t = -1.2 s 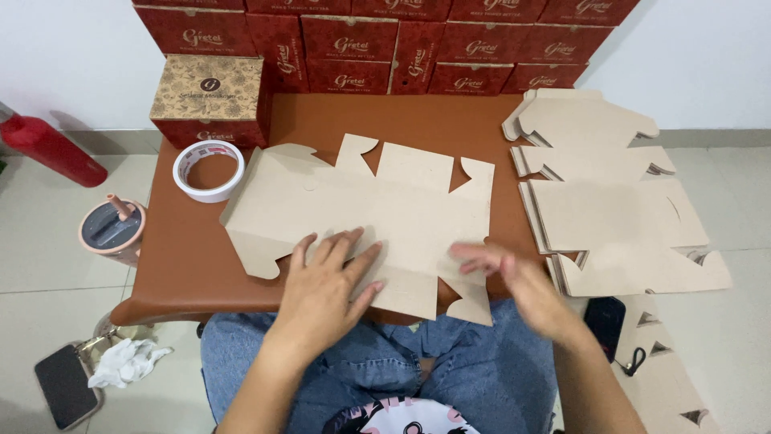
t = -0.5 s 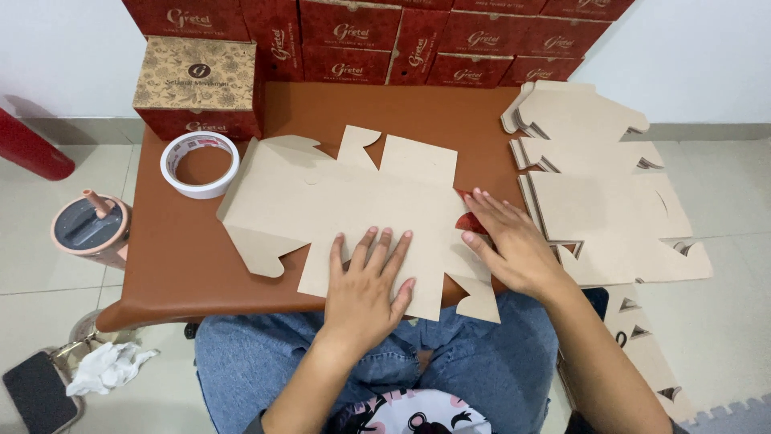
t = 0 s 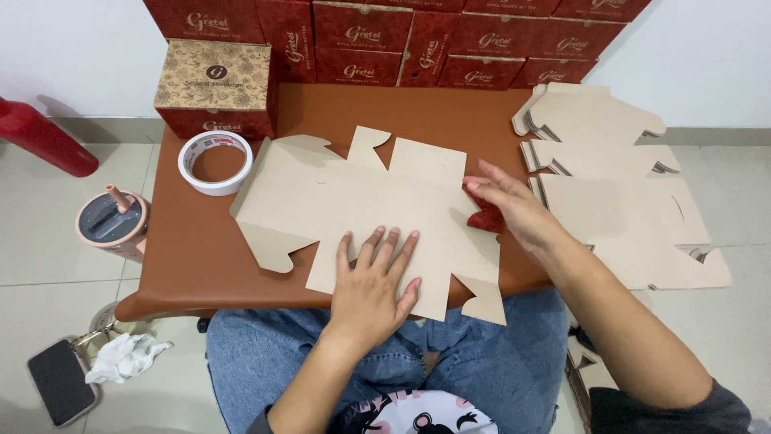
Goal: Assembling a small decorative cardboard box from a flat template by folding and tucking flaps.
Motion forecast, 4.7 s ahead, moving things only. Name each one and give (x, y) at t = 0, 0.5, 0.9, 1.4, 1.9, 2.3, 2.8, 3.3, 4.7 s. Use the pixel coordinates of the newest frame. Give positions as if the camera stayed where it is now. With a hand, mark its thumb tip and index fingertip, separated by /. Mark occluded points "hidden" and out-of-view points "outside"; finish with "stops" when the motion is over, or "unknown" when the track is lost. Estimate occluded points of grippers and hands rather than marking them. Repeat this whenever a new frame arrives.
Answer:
die-cut cardboard box template: (373, 219) (372, 220) (371, 219) (371, 218) (370, 218) (371, 220) (394, 229) (403, 234) (408, 228)
left hand: (417, 280)/(416, 236) (418, 280)/(415, 235) (418, 281)/(415, 234) (416, 280)/(414, 235) (417, 279)/(407, 230) (418, 279)/(405, 234) (444, 308)/(439, 256) (298, 253)/(252, 238) (410, 241)/(380, 194)
right hand: (473, 185)/(481, 164) (454, 225)/(440, 198) (398, 215)/(385, 183) (384, 178)/(369, 160) (387, 190)/(370, 169) (361, 206)/(346, 161) (388, 151)/(365, 141) (343, 241)/(339, 161) (433, 246)/(426, 198)

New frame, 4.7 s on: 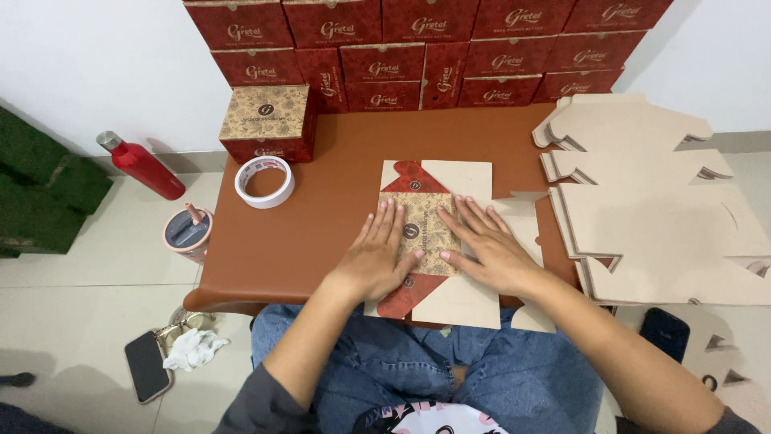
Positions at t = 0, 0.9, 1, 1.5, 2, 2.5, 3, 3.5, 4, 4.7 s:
die-cut cardboard box template: (422, 239) (411, 236) (408, 236) (408, 231) (405, 225) (409, 228) (436, 213) (432, 215) (432, 213) (444, 208)
left hand: (421, 249)/(399, 209) (318, 270)/(281, 234) (303, 286)/(257, 257) (435, 299)/(443, 292) (434, 269)/(437, 270) (434, 285)/(440, 292) (380, 256)/(390, 221) (417, 324)/(424, 323) (418, 298)/(417, 298) (416, 288)/(419, 266)
right hand: (442, 255)/(439, 212) (409, 233)/(382, 194) (457, 239)/(420, 221) (544, 290)/(524, 283) (489, 270)/(489, 272) (543, 240)/(508, 215) (512, 292)/(519, 292) (474, 293)/(464, 286) (447, 271)/(448, 264) (461, 271)/(435, 265)

